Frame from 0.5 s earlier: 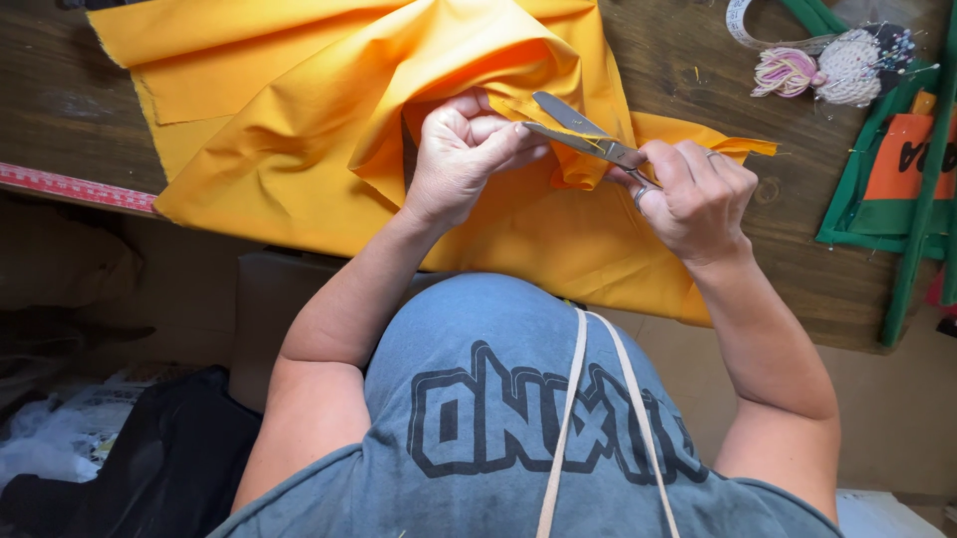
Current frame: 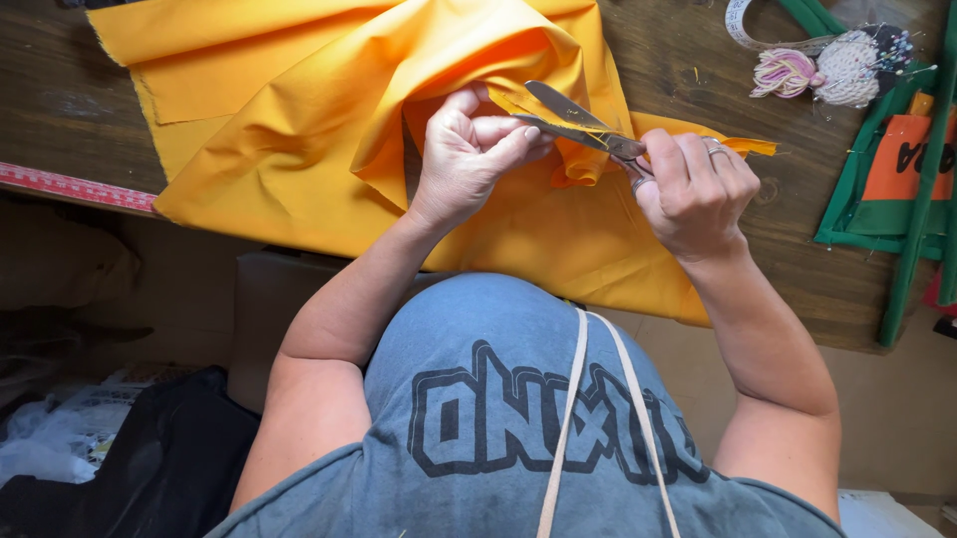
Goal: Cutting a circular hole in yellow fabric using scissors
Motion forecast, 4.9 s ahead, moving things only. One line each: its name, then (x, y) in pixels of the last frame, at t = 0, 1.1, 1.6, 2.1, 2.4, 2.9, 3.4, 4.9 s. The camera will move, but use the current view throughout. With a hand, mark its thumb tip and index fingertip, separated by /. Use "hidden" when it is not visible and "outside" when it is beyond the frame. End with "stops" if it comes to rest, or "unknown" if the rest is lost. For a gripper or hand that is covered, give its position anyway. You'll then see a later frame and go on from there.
left hand: (530, 133)/(515, 89) (544, 138)/(535, 104) (541, 137)/(527, 110) (520, 105)/(529, 98) (522, 110)/(536, 111) (521, 112)/(547, 112) (524, 115)/(543, 113) (520, 108)/(548, 106)
right hand: (681, 158)/(655, 143) (669, 143)/(665, 142) (682, 141)/(668, 151) (688, 162)/(662, 149) (672, 155)/(656, 152) (679, 177)/(661, 157) (681, 173)/(659, 159) (636, 137)/(657, 153)

